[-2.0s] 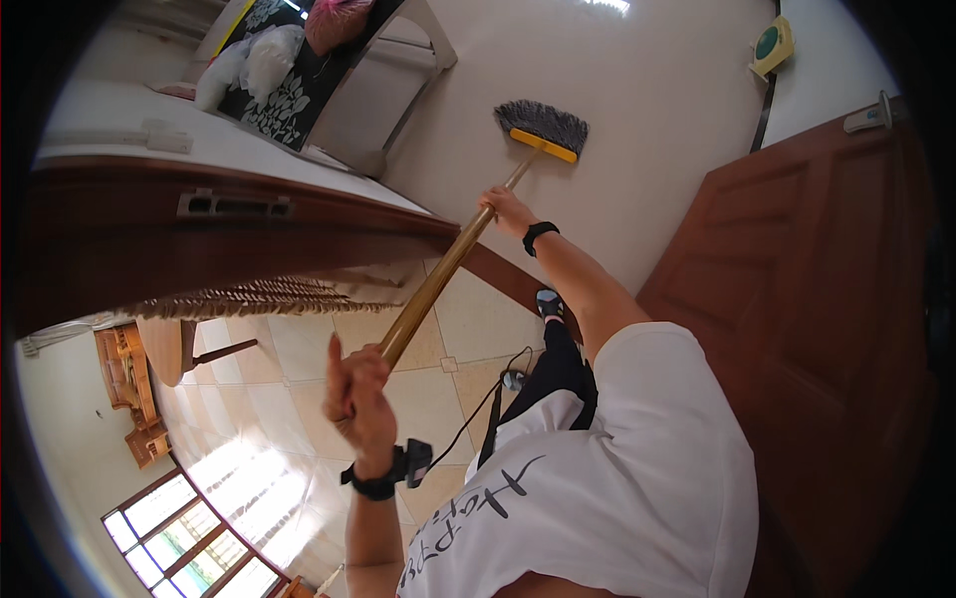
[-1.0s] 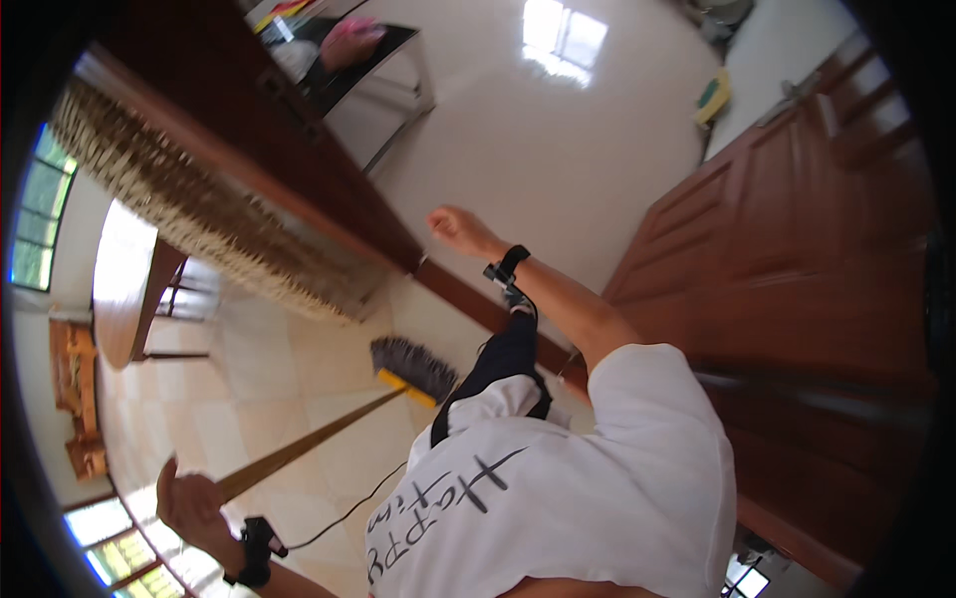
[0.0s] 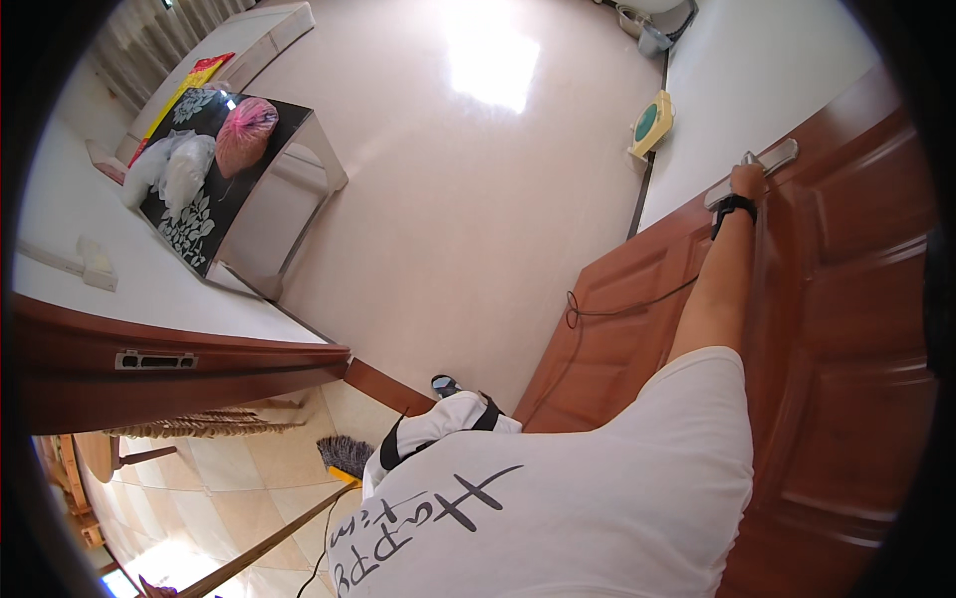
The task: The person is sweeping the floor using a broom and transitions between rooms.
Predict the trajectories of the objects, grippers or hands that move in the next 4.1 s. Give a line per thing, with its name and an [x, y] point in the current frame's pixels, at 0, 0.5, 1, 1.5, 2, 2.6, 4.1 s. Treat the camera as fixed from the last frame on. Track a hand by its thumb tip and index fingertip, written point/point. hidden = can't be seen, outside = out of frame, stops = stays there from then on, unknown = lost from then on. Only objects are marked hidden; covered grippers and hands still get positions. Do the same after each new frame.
wooden-handled broom with yellow and grey mop head: [284, 534] [275, 539] [292, 584] outside outside outside outside
reddish-brown paneled wooden door: [777, 329] [758, 291] [703, 260] [512, 352] [374, 503] [267, 539] outside
right hand: [743, 164]/[745, 167] [709, 141]/[711, 144] [557, 95]/[574, 89] [291, 196]/[300, 180] [205, 361]/[195, 344] [200, 375]/[192, 358] [362, 591]/[362, 587]

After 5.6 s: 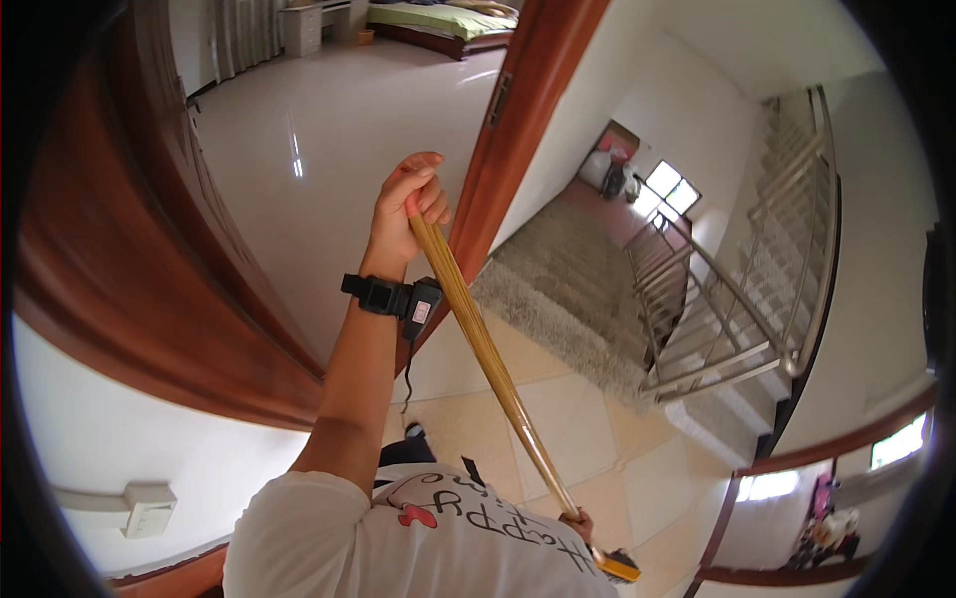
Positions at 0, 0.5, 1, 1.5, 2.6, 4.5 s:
wooden-handled broom with yellow and grey mop head: [500, 381] [471, 249] [409, 177] [368, 131] [367, 59] [414, 25]
left hand: [428, 167]/[441, 158] [411, 82]/[414, 85] [376, 55]/[372, 37] [341, 42]/[344, 27] [353, 3]/outside outside
right hand: [571, 515]/[576, 514] [553, 404]/[553, 401] [509, 283]/[511, 284] [448, 255]/[452, 259] [409, 139]/[406, 139] [455, 65]/[454, 65]

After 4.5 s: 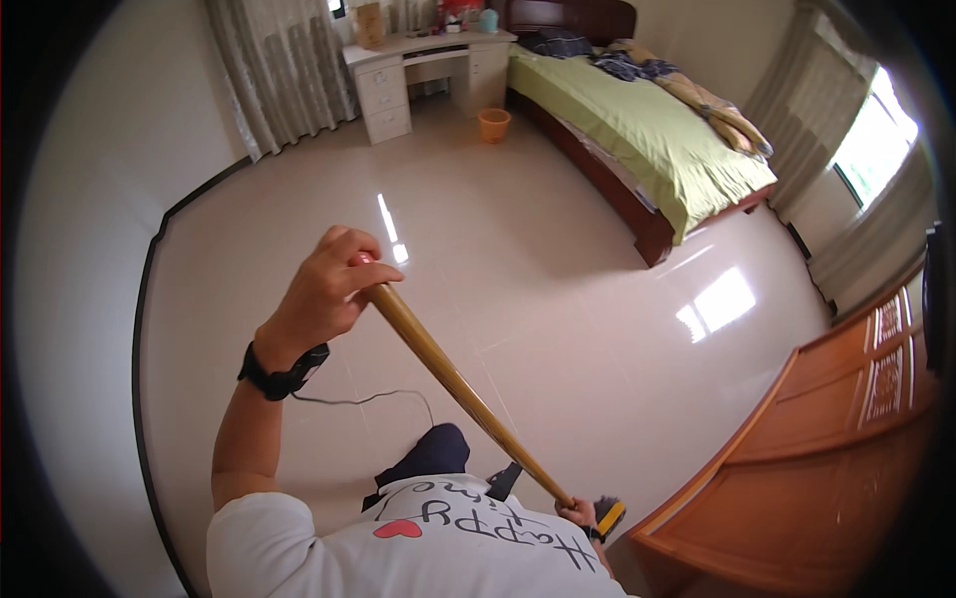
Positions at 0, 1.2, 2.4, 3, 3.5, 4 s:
wooden-handled broom with yellow and grey mop head: [471, 401] [349, 198] [269, 145] [284, 127] [314, 117] [308, 139]
left hand: [375, 283]/[393, 274] [244, 148]/[250, 135] [205, 136]/[202, 141] [259, 115]/[258, 119] [299, 109]/[297, 112] [277, 120]/[273, 127]
right hand: [569, 495]/[566, 493] [456, 217]/[455, 219] [291, 162]/[290, 163] [295, 137]/[297, 139] [319, 127]/[319, 129] [303, 153]/[307, 160]

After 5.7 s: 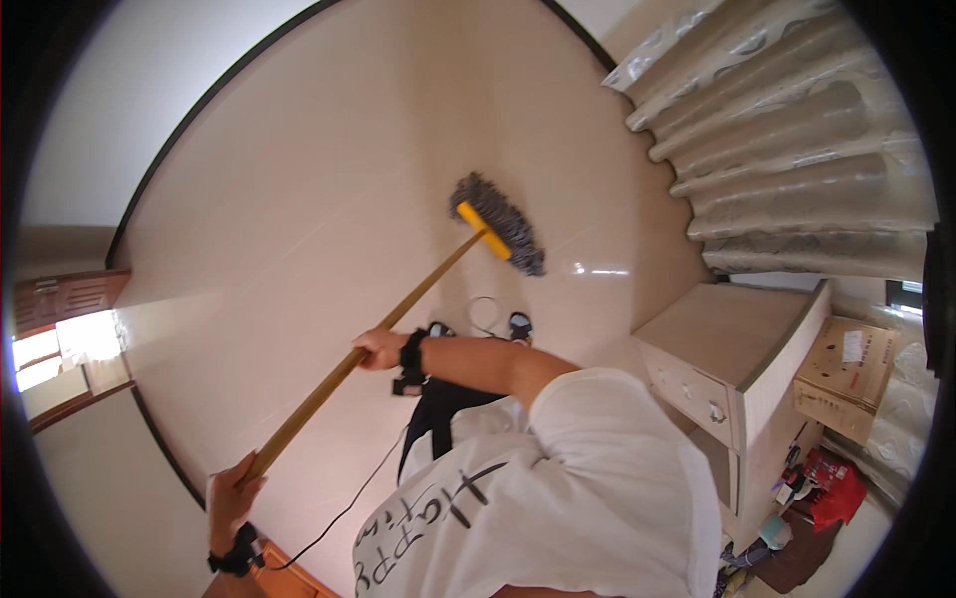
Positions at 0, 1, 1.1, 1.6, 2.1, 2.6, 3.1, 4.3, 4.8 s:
wooden-handled broom with yellow and grey mop head: [363, 348] [563, 94] [552, 78] [426, 108] [262, 154] [392, 45] [447, 7] outside outside
left hand: [260, 475]/[252, 450] [515, 65]/[515, 62] [502, 50]/[502, 50] [288, 130]/[297, 118] [114, 196]/[122, 179] [298, 35]/[303, 28] outside outside outside
right hand: [353, 344]/[356, 343] [579, 106]/[582, 109] [568, 89]/[572, 91] [431, 121]/[425, 134] [271, 171]/[269, 176] [413, 61]/[411, 66] [472, 21]/[466, 31] [401, 6]/[396, 10] outside

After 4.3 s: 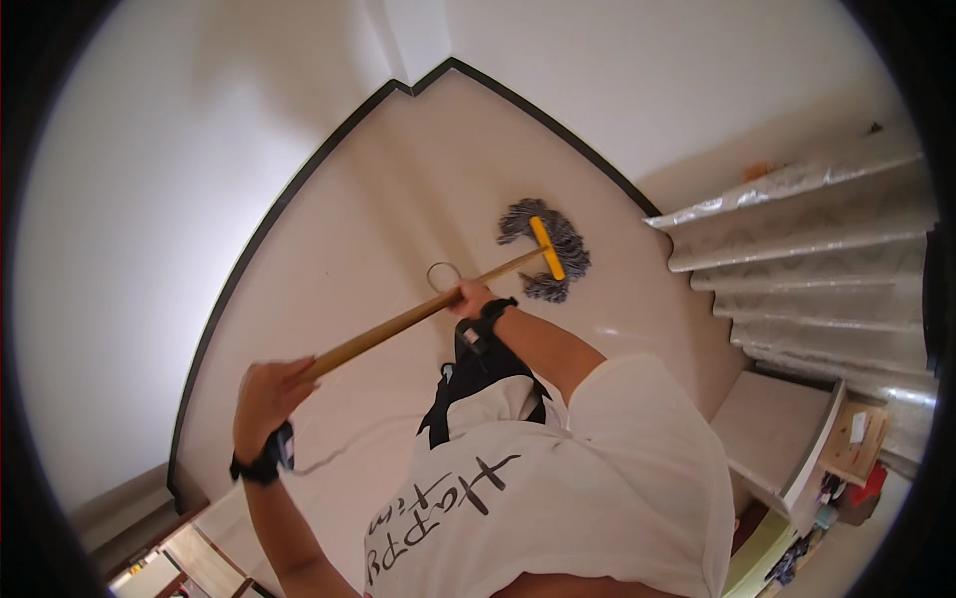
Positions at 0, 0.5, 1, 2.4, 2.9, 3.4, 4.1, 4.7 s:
wooden-handled broom with yellow and grey mop head: [436, 305] [452, 158] [363, 113] [322, 466] [312, 504] [311, 270] [318, 297] [336, 204]
left hand: [313, 383]/[308, 354] [364, 142]/[367, 133] [290, 129]/[285, 124] [334, 586]/[306, 575] outside [278, 363]/[274, 354] [265, 424]/[257, 407] [278, 285]/[275, 276]
right hand: [453, 278]/[446, 282] [491, 165]/[488, 166] [386, 113]/[386, 118] [326, 463]/[338, 465] [319, 526]/[322, 529] [320, 247]/[323, 252] [336, 279]/[339, 283] [355, 186]/[358, 189]

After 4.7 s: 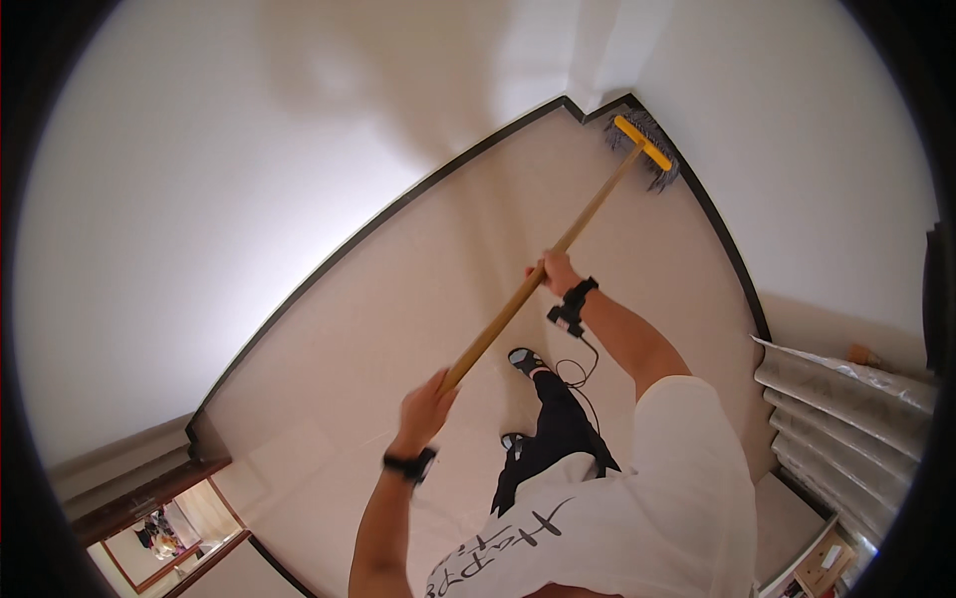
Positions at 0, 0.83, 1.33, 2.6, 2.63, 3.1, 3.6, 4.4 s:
wooden-handled broom with yellow and grey mop head: [532, 283] [369, 401] [329, 520] [330, 461] [328, 479] [331, 596] [352, 539] [409, 586]
left hand: [456, 385]/[449, 367] [341, 500]/[332, 487] [359, 588]/[347, 584] [311, 551]/[301, 542] [313, 564]/[304, 556] outside outside outside
right hand: [542, 248]/[544, 252] [368, 365]/[378, 366] [321, 495]/[322, 491] [351, 426]/[352, 427] [347, 440]/[350, 443] [335, 587]/[338, 590] [356, 531]/[355, 529] [407, 572]/[409, 574]

